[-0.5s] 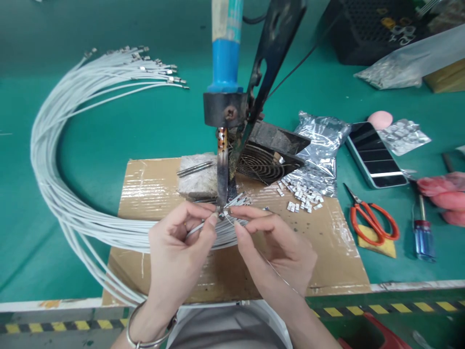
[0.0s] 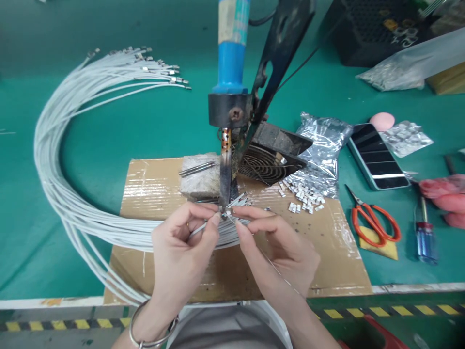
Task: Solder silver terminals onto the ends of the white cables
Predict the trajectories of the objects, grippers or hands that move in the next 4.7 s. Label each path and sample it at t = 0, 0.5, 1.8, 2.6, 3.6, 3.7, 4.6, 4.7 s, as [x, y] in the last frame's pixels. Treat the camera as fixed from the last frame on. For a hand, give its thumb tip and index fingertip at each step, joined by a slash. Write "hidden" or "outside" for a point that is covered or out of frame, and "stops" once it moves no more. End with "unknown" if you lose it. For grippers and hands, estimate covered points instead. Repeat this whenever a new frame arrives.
white cable: hidden hidden hidden hidden [229, 273] [229, 273] [217, 276] [217, 277]
thin solder wire: [275, 268] [275, 268] [274, 269] [272, 265] [352, 253] [348, 255] [297, 287] [288, 285]
left hand: [217, 218]/[217, 224] [218, 218]/[217, 225] [217, 218]/[218, 224] [217, 216]/[216, 222] [207, 273]/[218, 273] [215, 285]/[226, 287] [240, 273]/[233, 288] [239, 272]/[234, 289]
right hand: [237, 229]/[239, 238] [237, 228]/[238, 237] [237, 229]/[238, 239] [233, 227]/[236, 236] [315, 211]/[303, 215] [304, 214]/[297, 218] [252, 249]/[243, 267] [240, 258]/[239, 276]

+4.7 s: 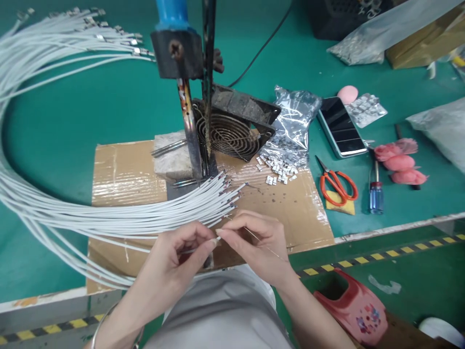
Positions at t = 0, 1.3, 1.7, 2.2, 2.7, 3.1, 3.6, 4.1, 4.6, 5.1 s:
white cable: [198, 248] [192, 236] [190, 236] [193, 238] [190, 237] [188, 240] [186, 235] [185, 227] [187, 228] [191, 232]
thin solder wire: [262, 243] [261, 242] [261, 254] [269, 245] [251, 258] [258, 248] [313, 210] [311, 212] [266, 233] [259, 234]
small silver terminal: hidden hidden hidden hidden hidden hidden [272, 179] [273, 180] [222, 214] [213, 219]
left hand: [219, 240]/[215, 256] [215, 231]/[205, 246] [210, 234]/[202, 247] [211, 235]/[211, 246] [214, 226]/[206, 233] [213, 233]/[209, 238] [207, 227]/[205, 230] [206, 223]/[208, 222] [203, 221]/[201, 227] [206, 222]/[205, 230]
right hand: [218, 228]/[219, 244] [213, 230]/[210, 231] [217, 234]/[212, 251] [217, 236]/[212, 249] [217, 230]/[203, 235] [216, 222]/[225, 246] [273, 179]/[271, 188] [274, 179]/[278, 185] [224, 214]/[219, 220] [213, 218]/[207, 231]

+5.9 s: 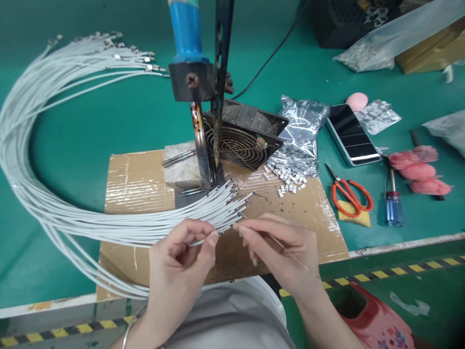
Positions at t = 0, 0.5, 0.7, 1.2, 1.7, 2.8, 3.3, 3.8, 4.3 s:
white cable: [198, 242] [197, 243] [198, 244] [197, 243] [197, 242] [188, 221] [184, 213] [182, 207] [181, 208]
thin solder wire: [286, 251] [284, 245] [284, 248] [279, 247] [280, 248] [267, 247] [264, 241] [264, 236] [263, 235]
small silver terminal: [236, 227] [237, 226] [231, 227] [226, 233] [225, 234] [214, 210] [211, 200] [209, 194] [210, 194]
left hand: [217, 237]/[218, 241] [218, 238]/[216, 247] [220, 239]/[218, 246] [220, 239]/[219, 245] [218, 237]/[219, 246] [207, 215]/[206, 222] [206, 207]/[204, 213] [204, 199]/[203, 205] [203, 200]/[202, 204]
right hand: [236, 232]/[228, 229] [235, 226]/[237, 225] [230, 230]/[231, 229] [227, 231]/[227, 231] [223, 231]/[223, 231] [236, 218]/[239, 228] [225, 213]/[233, 222] [221, 207]/[232, 216] [221, 207]/[232, 217]

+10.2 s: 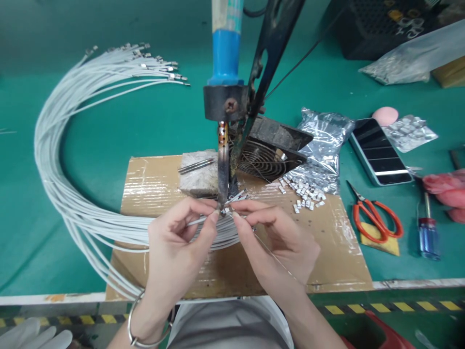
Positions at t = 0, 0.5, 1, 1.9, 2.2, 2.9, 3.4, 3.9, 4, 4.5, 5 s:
white cable: [196, 221] [197, 221] [200, 239] [217, 284] hidden hidden hidden hidden hidden hidden hidden
white cable: hidden hidden hidden hidden hidden [227, 266] [228, 266] [236, 262] [235, 263] [236, 270] [236, 264]
thin solder wire: [273, 256] [273, 256] [286, 257] hidden hidden [364, 263] [356, 257] [375, 266] [377, 266] [348, 268] [342, 279]
small silver terminal: [226, 210] [226, 210] [230, 227] [244, 282] hidden hidden hidden hidden hidden hidden hidden
small silver terminal: hidden hidden hidden hidden hidden hidden hidden hidden hidden [291, 232] [282, 230]
left hand: [218, 218]/[218, 222] [219, 217]/[218, 222] [220, 235]/[222, 243] [198, 277]/[208, 285] unknown
right hand: [236, 220]/[239, 230] [236, 219]/[239, 231] [319, 204]/[298, 211] [358, 220]/[312, 214] [362, 217]/[312, 215] [337, 215]/[305, 219] [301, 216]/[299, 216] [310, 212]/[316, 219] [311, 214]/[317, 218] [290, 231]/[292, 235] [263, 245]/[255, 253]

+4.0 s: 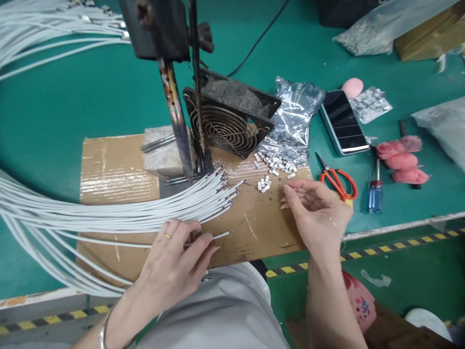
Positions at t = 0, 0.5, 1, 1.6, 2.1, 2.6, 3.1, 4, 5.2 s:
orange-handled scissors: [336, 179] [336, 179] [336, 179] [336, 179] [336, 179] [339, 181] [253, 258] [242, 256] [242, 254]
white cable: [211, 238] [210, 244] [210, 239] [212, 243] [222, 247] [193, 227] [192, 240] [183, 251] [195, 243]
thin solder wire: [333, 223] [309, 227] [303, 237] [295, 251] [360, 226] [404, 208] [287, 270] [282, 281] [275, 273]
left hand: [203, 237]/[210, 239] [213, 239]/[219, 253] [215, 235]/[213, 256] [217, 241]/[213, 261] [216, 255]/[221, 265] [208, 222]/[203, 235] [210, 230]/[212, 237] [212, 236]/[215, 237] [211, 234]/[209, 246]
right hand: [282, 185]/[287, 188] [261, 201]/[263, 206] [235, 218]/[229, 226] [244, 209]/[249, 237] [260, 212]/[267, 244] [333, 179]/[342, 185] [233, 244]/[261, 257] [236, 242]/[260, 261] [239, 239]/[252, 258]

